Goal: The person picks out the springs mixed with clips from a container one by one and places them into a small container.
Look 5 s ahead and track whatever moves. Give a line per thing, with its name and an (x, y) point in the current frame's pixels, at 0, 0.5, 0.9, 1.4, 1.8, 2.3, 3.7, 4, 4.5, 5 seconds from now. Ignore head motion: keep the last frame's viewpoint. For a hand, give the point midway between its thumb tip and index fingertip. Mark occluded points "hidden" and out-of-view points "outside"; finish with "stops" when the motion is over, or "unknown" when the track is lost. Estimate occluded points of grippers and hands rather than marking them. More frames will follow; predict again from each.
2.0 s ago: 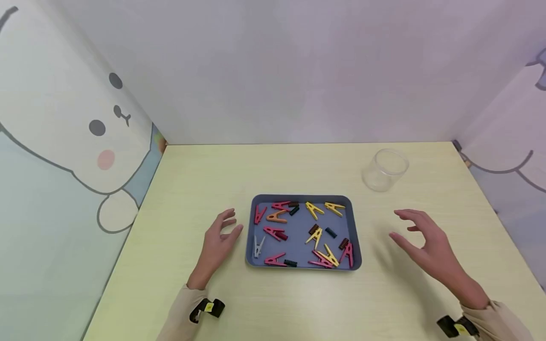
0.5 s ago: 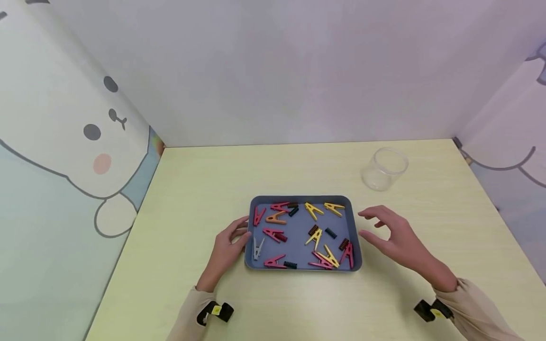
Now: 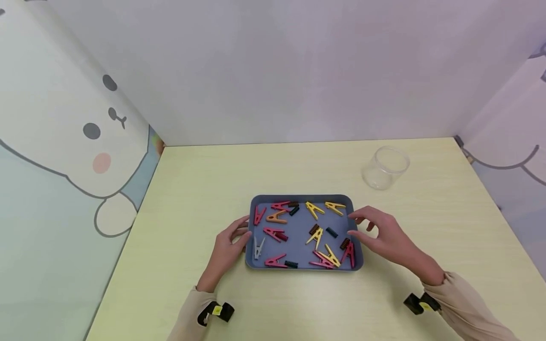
dark brown spring: (314, 229) (314, 229) (314, 229) (314, 229) (314, 229) (314, 229) (316, 227) (319, 221) (322, 213) (327, 207)
right hand: (352, 230) (340, 230) (333, 228) (325, 227) (317, 229) (311, 230) (312, 233) (315, 228) (321, 220) (327, 213)

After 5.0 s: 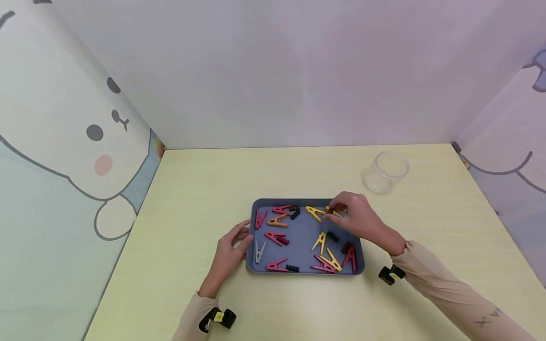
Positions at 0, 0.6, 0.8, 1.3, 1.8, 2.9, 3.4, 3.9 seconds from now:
dark brown spring: (329, 210) (336, 206) (340, 203) (346, 196) (353, 191) (373, 180) (384, 171) (390, 166)
right hand: (329, 216) (336, 212) (339, 209) (348, 201) (354, 196) (375, 184) (387, 176) (393, 171)

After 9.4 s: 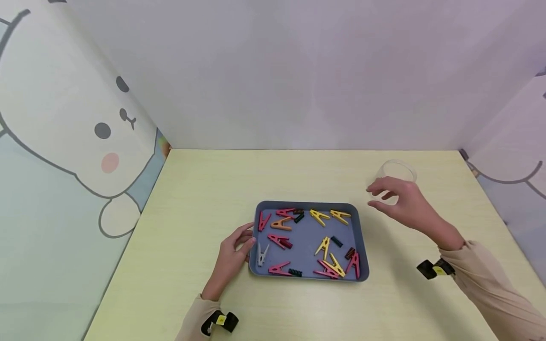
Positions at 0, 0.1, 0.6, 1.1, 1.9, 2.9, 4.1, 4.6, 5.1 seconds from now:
black spring: (336, 241) (336, 241) (336, 241) (336, 241) (336, 241) (336, 241) (344, 230) (349, 225) (356, 219)
right hand: (372, 200) (370, 202) (364, 215) (359, 228) (347, 242) (339, 247) (351, 235) (356, 230) (365, 224)

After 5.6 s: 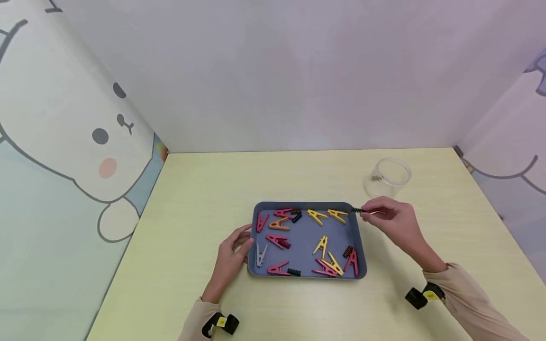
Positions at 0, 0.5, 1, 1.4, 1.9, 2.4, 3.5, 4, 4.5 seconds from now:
black spring: (357, 210) (362, 205) (370, 196) (377, 191) (381, 186) (388, 180) (395, 172) (393, 173) (391, 175)
right hand: (366, 215) (371, 211) (381, 201) (388, 195) (393, 191) (400, 185) (407, 173) (404, 172) (403, 171)

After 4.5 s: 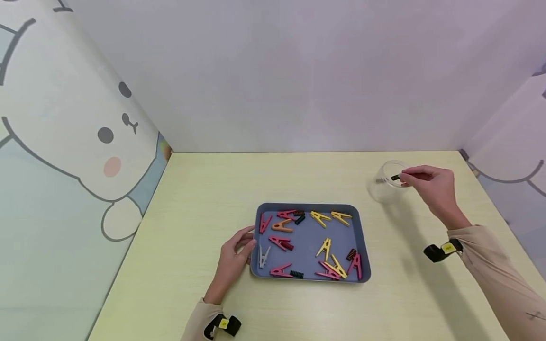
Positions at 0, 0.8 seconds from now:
black spring: (396, 177) (386, 183)

